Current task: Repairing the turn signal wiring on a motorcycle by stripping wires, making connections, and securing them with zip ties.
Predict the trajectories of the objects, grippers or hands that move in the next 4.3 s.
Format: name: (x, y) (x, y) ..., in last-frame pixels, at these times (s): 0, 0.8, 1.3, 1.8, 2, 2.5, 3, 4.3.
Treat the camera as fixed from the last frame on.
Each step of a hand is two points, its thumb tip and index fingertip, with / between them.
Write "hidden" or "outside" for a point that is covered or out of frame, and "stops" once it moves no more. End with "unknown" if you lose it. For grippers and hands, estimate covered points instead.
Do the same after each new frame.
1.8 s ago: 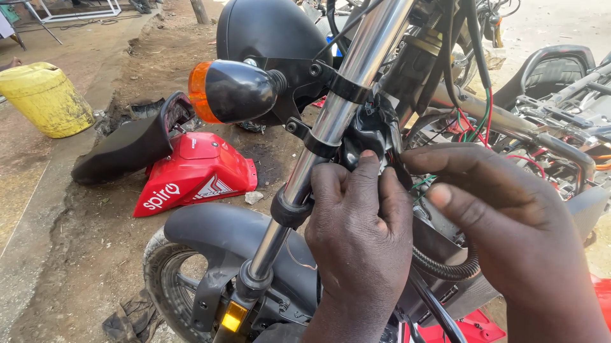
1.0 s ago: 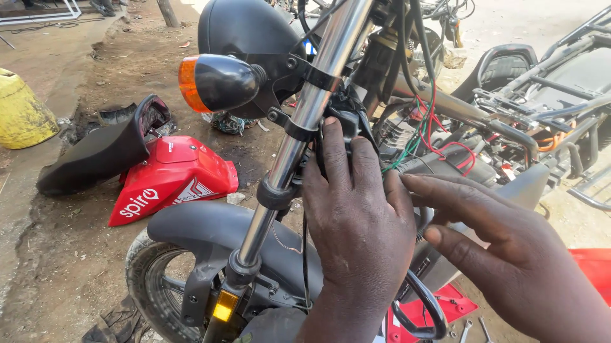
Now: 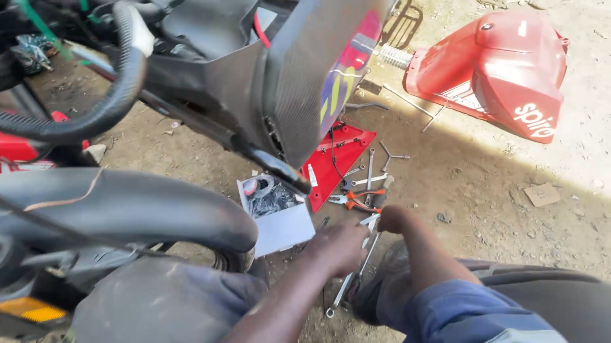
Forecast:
grey-handled scissors: (368, 225) (364, 220) (365, 174) (248, 134) (153, 247) outside outside outside
left hand: (363, 251)/(360, 243) (349, 238)/(350, 235) (359, 197)/(364, 193) (228, 168)/(271, 117) unknown
right hand: (379, 226)/(379, 222) (350, 221)/(353, 234) (358, 177)/(362, 182) (301, 160)/(287, 142) (258, 216)/(248, 202) (124, 260)/(101, 209) (102, 233)/(104, 135) outside

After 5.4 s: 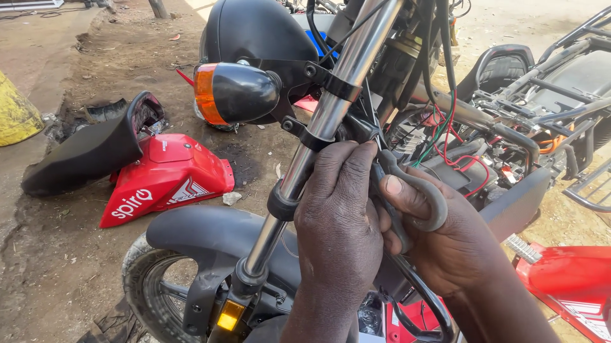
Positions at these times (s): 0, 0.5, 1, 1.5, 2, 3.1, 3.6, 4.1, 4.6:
grey-handled scissors: (391, 169) (389, 173) (401, 177) (438, 233) (531, 207) hidden hidden hidden hidden
black plastic wiring cover: (361, 131) (360, 132) (360, 134) (365, 142) (363, 133) (375, 137) (383, 135) (396, 124) (369, 106)
bundle of white and red wire connectors: hidden hidden hidden hidden hidden (360, 140) (362, 139) (373, 136) (367, 133)
left hand: (363, 190)/(371, 146) (358, 191)/(368, 145) (354, 196)/(366, 144) (352, 161)/(342, 148) (380, 143)/(353, 162) (351, 162)/(350, 137) (358, 167)/(348, 139) (360, 174)/(344, 139) (349, 171)/(338, 134)
right hand: (384, 184)/(384, 217) (385, 192)/(387, 204) (397, 202)/(400, 203) (423, 273)/(425, 242) (498, 234)/(540, 235) (450, 214)/(463, 226) (458, 141)/(441, 124) (414, 130)/(388, 106) (364, 161)/(381, 117)

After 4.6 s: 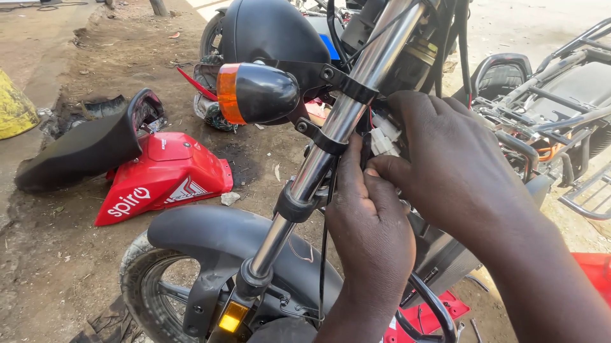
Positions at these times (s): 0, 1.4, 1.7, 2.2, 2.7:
black plastic wiring cover: (384, 111) (386, 113) (393, 111) (389, 119) (392, 124)
bundle of white and red wire connectors: (384, 137) (379, 126) (383, 132) (377, 144) (381, 144)
left hand: (366, 174)/(354, 137) (391, 172)/(387, 153) (398, 180)/(383, 150) (386, 181)/(371, 158) (392, 167)/(362, 180)
right hand: (380, 164)/(397, 122) (386, 132)/(394, 128) (396, 148)/(397, 143) (405, 148)/(385, 131) (401, 149)/(405, 154)

